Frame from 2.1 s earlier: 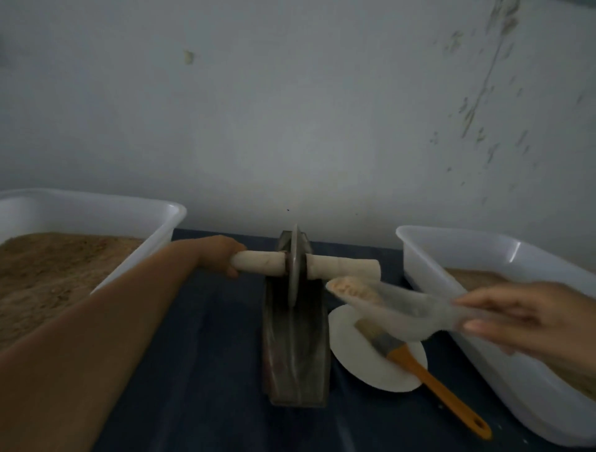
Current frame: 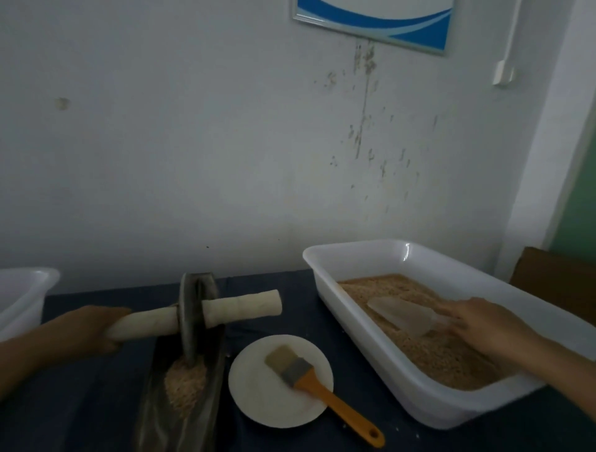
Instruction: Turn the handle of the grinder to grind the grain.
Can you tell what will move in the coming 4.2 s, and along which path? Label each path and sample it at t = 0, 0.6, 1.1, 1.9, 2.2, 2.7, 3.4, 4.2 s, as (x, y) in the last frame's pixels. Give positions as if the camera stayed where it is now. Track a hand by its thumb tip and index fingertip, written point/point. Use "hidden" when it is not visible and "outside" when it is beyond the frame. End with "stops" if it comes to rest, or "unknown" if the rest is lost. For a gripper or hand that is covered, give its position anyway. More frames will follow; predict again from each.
metal grinding wheel with wrapped handle: (190, 317) (193, 317) (196, 347) (199, 327) (191, 318) (178, 369) (205, 306) (195, 353)
left hand: (124, 349)/(135, 316) (125, 344)/(134, 322) (127, 357)/(128, 334) (152, 335)/(153, 305) (149, 327)/(144, 309) (125, 400)/(116, 369) (156, 304)/(151, 291) (140, 360)/(137, 339)
right hand: (435, 319)/(424, 305) (230, 327)/(226, 298) (226, 344)/(230, 336) (226, 326)/(227, 314) (221, 311)/(220, 301) (220, 353)/(218, 347) (233, 309)/(234, 300) (233, 342)/(237, 341)

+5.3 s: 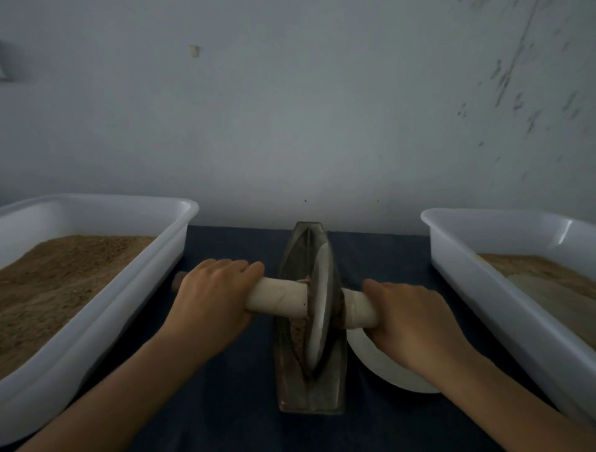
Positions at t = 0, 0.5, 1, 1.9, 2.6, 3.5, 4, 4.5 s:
metal grinding wheel with wrapped handle: (320, 305) (311, 260) (308, 285) (310, 252) (310, 302) (310, 283) (315, 288) (315, 259)
left hand: (247, 330)/(252, 297) (268, 254)/(261, 246) (265, 288)/(261, 270) (268, 247)/(264, 239) (265, 301)/(261, 281) (267, 281)/(263, 264) (266, 283)/(264, 266) (270, 251)/(267, 242)
right hand: (357, 306)/(371, 309) (343, 265)/(347, 257) (345, 284)/(349, 278) (346, 251)/(345, 244) (356, 296)/(358, 296) (345, 285)/(349, 276) (353, 288)/(357, 287) (349, 267)/(350, 261)

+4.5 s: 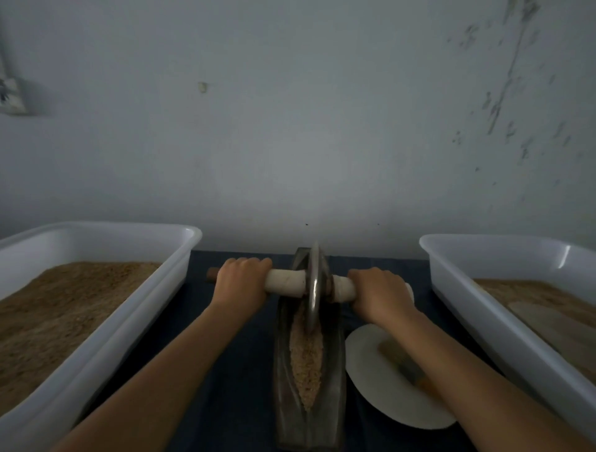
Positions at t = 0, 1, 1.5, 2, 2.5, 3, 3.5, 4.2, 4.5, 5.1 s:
metal grinding wheel with wrapped handle: (315, 286) (307, 283) (319, 317) (311, 307) (318, 293) (310, 327) (312, 282) (313, 329) (308, 300) (311, 308)
left hand: (270, 278)/(268, 269) (267, 281)/(260, 273) (272, 311)/(273, 286) (267, 303)/(263, 290) (274, 285)/(272, 272) (267, 320)/(265, 301) (270, 276)/(266, 267) (268, 324)/(264, 304) (266, 296)/(261, 285) (268, 303)/(264, 287)
right hand: (348, 294)/(349, 288) (343, 284)/(346, 279) (356, 322)/(361, 320) (352, 310)/(351, 301) (351, 304)/(351, 296) (364, 326)/(365, 326) (349, 288)/(351, 285) (356, 327)/(358, 325) (348, 305)/(348, 296) (348, 312)/(352, 306)

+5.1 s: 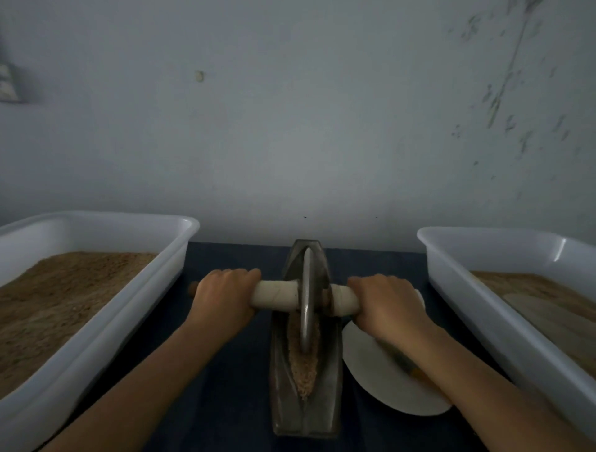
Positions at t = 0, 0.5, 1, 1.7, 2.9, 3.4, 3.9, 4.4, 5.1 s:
metal grinding wheel with wrapped handle: (308, 298) (306, 300) (311, 281) (311, 300) (305, 302) (313, 278) (312, 321) (313, 274) (305, 322)
left hand: (266, 293)/(262, 278) (265, 295)/(260, 282) (268, 273)/(263, 263) (265, 294)/(259, 285) (262, 297)/(257, 286) (266, 269)/(263, 259) (265, 314)/(261, 295) (268, 268)/(264, 259) (257, 323)/(254, 303)
right hand: (346, 303)/(349, 297) (349, 305)/(351, 300) (345, 289)/(346, 283) (351, 309)/(352, 304) (349, 307)/(349, 299) (345, 290)/(349, 285) (360, 324)/(365, 324) (348, 287)/(347, 279) (350, 319)/(350, 315)

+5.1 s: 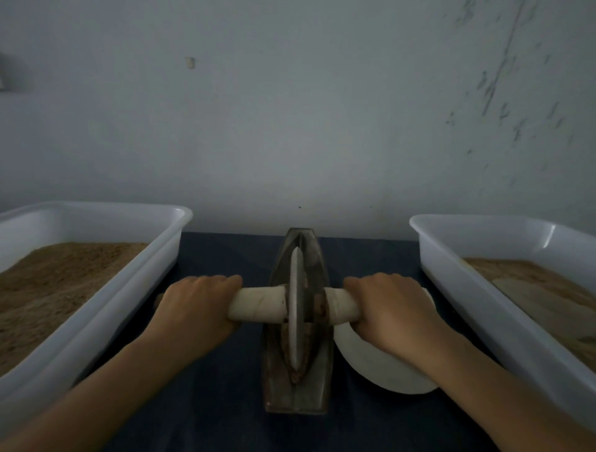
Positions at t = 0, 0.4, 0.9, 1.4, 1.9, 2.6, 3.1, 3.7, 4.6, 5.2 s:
metal grinding wheel with wrapped handle: (297, 307) (302, 269) (308, 285) (305, 296) (311, 265) (301, 296) (301, 261) (295, 305) (298, 292) (301, 279)
left hand: (250, 308)/(247, 289) (258, 267)/(253, 257) (262, 276)/(257, 263) (258, 288)/(253, 274) (264, 253)/(262, 243) (255, 291)/(249, 282) (260, 261)/(255, 251) (251, 308)/(246, 291) (254, 291)/(249, 281) (257, 279)/(252, 267)
right hand: (342, 303)/(342, 299) (335, 277)/(341, 271) (345, 296)/(344, 292) (351, 305)/(351, 305) (340, 279)/(343, 272) (347, 300)/(346, 299) (339, 264)/(338, 261) (339, 303)/(337, 296) (340, 295)/(337, 288) (339, 287)/(338, 279)

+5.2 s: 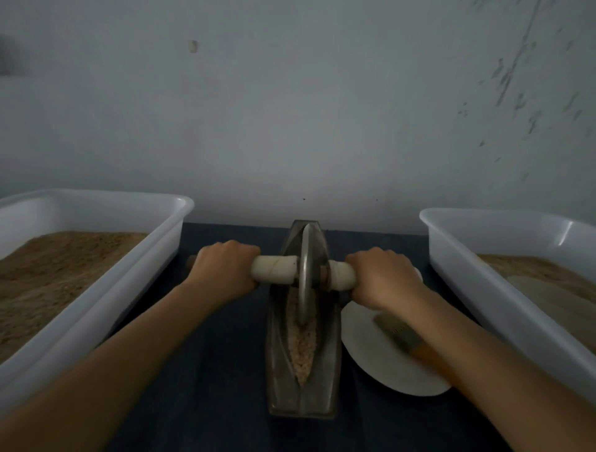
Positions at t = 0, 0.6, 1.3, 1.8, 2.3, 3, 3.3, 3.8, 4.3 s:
metal grinding wheel with wrapped handle: (306, 273) (298, 281) (309, 259) (310, 285) (307, 285) (313, 277) (317, 304) (311, 255) (313, 281)
left hand: (261, 272)/(255, 259) (255, 287)/(248, 277) (264, 257)/(259, 246) (263, 278)/(257, 266) (261, 279)/(255, 269) (265, 268)/(262, 254) (238, 335)/(247, 295) (267, 248)/(262, 239) (267, 274)/(267, 254)
right hand: (346, 282)/(345, 274) (342, 281)/(341, 271) (344, 269)/(346, 264) (348, 298)/(350, 295) (350, 293)/(355, 291) (348, 287)/(350, 285) (361, 316)/(365, 316) (345, 267)/(347, 260) (349, 288)/(355, 285)

